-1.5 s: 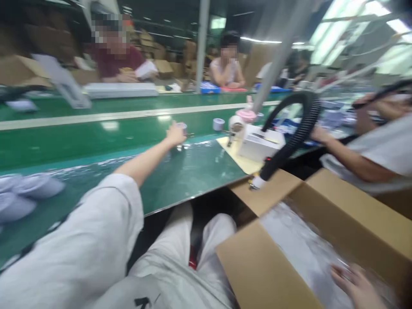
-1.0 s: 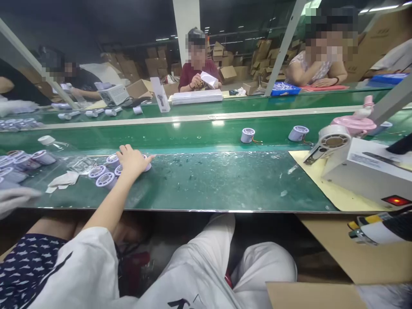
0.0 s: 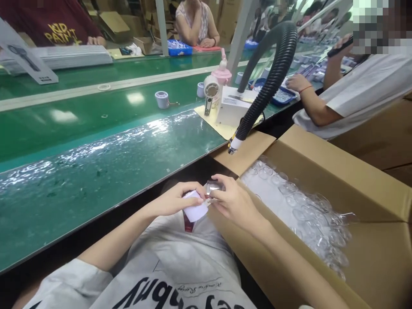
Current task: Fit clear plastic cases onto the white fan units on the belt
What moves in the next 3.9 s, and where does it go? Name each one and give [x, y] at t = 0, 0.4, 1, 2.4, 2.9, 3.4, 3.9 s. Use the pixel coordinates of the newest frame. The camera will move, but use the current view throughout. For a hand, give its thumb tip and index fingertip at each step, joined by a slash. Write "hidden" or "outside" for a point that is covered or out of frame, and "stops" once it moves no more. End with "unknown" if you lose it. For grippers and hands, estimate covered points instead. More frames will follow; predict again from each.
white fan unit: [195, 207] [199, 200] [202, 200] [206, 210] [207, 214] [207, 214] [206, 208]
clear plastic case: [214, 190] [213, 199] [210, 201] [211, 210] [211, 214] [211, 215] [209, 209]
left hand: [205, 201]/[205, 203] [205, 222]/[207, 191] [201, 208]/[205, 184] [200, 233]/[212, 194] [199, 237]/[212, 197] [198, 239]/[211, 199] [202, 226]/[208, 195]
right hand: [216, 201]/[209, 199] [213, 197]/[214, 209] [210, 214]/[207, 197] [218, 208]/[214, 200] [220, 200]/[217, 211] [216, 193]/[208, 218] [221, 215]/[209, 197]

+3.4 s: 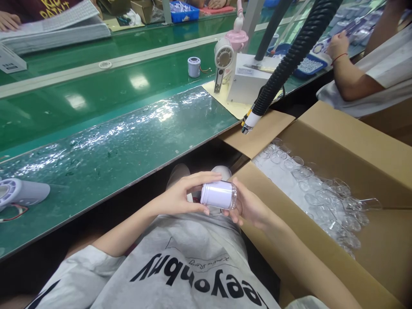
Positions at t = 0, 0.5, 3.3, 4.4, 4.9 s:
white fan unit: [217, 195] [216, 189] [168, 73] stops
clear plastic case: [221, 196] [219, 190] [168, 75] stops
white fan unit: [24, 193] [24, 193] [79, 156] [212, 187] [213, 188]
left hand: [209, 217]/[222, 178] [214, 204]/[219, 175] [115, 156]/[109, 155] [215, 205]/[221, 174] [213, 205]/[220, 172]
right hand: [227, 174]/[218, 198] [233, 194]/[220, 177] unknown

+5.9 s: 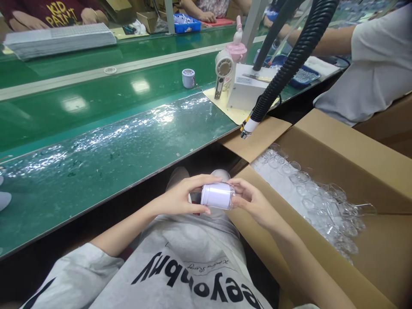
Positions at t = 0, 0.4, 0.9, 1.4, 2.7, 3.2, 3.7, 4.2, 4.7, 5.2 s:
white fan unit: [216, 196] [217, 197] [217, 198] [215, 194] [152, 83] [166, 82] stops
clear plastic case: [220, 197] [221, 198] [221, 199] [219, 195] [153, 86] [166, 84] stops
white fan unit: outside outside outside outside outside outside [136, 170] [208, 184] [213, 183] [215, 191]
clear plastic case: hidden hidden hidden hidden hidden hidden [236, 186] [222, 180] [226, 183] [223, 192]
left hand: [212, 217]/[224, 179] [211, 218]/[225, 181] [211, 218]/[224, 184] [211, 208]/[217, 176] [157, 91]/[151, 80] outside [130, 158]/[140, 163] [218, 189]/[217, 174] [215, 198]/[218, 170] [212, 207]/[223, 173]
right hand: [228, 197]/[225, 186] [231, 186]/[226, 195] [229, 180]/[213, 204] [224, 209]/[221, 188] unknown

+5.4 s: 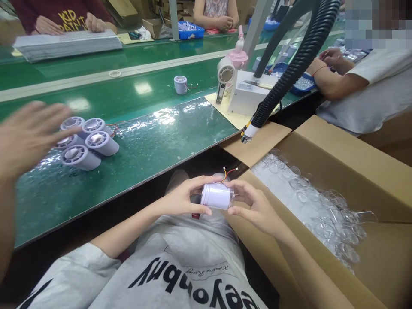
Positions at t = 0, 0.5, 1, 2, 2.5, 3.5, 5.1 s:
white fan unit: [216, 197] [222, 183] [247, 150] [229, 182] [226, 197] [222, 202] hidden
clear plastic case: [223, 197] [229, 185] [252, 152] [237, 184] [232, 198] [227, 204] hidden
left hand: [212, 216]/[224, 178] [218, 199]/[224, 166] [249, 144]/[247, 142] [222, 200]/[233, 169] [218, 221]/[235, 179] [214, 224]/[231, 189] unknown
right hand: [225, 209]/[224, 187] [230, 195]/[231, 178] [250, 155]/[249, 150] [236, 197]/[237, 180] [238, 210]/[236, 188] [234, 182]/[219, 205] unknown

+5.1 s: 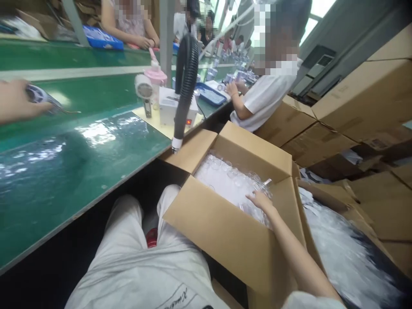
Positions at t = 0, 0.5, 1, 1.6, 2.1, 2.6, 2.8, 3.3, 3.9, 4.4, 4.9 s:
white fan unit: outside outside [31, 199] [146, 212] [149, 215] [151, 223] [151, 225] [151, 226] [154, 228] [155, 228] [153, 224]
clear plastic case: hidden hidden [196, 200] [165, 206] [166, 210] [166, 217] [166, 220] [165, 221] [166, 224] [166, 224] [164, 221]

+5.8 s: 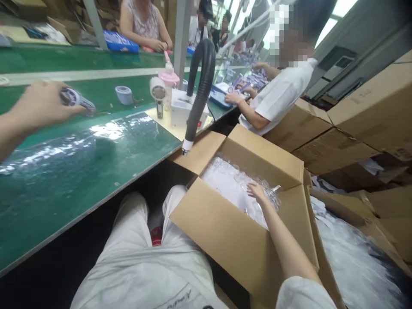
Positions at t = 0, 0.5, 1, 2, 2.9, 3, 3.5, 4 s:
white fan unit: [82, 148] [35, 102] stops
clear plastic case: [123, 174] [66, 118] stops
white fan unit: outside outside outside [156, 213] [160, 222] [160, 223] stops
clear plastic case: hidden hidden [219, 190] [171, 211] [170, 219] [170, 221] stops

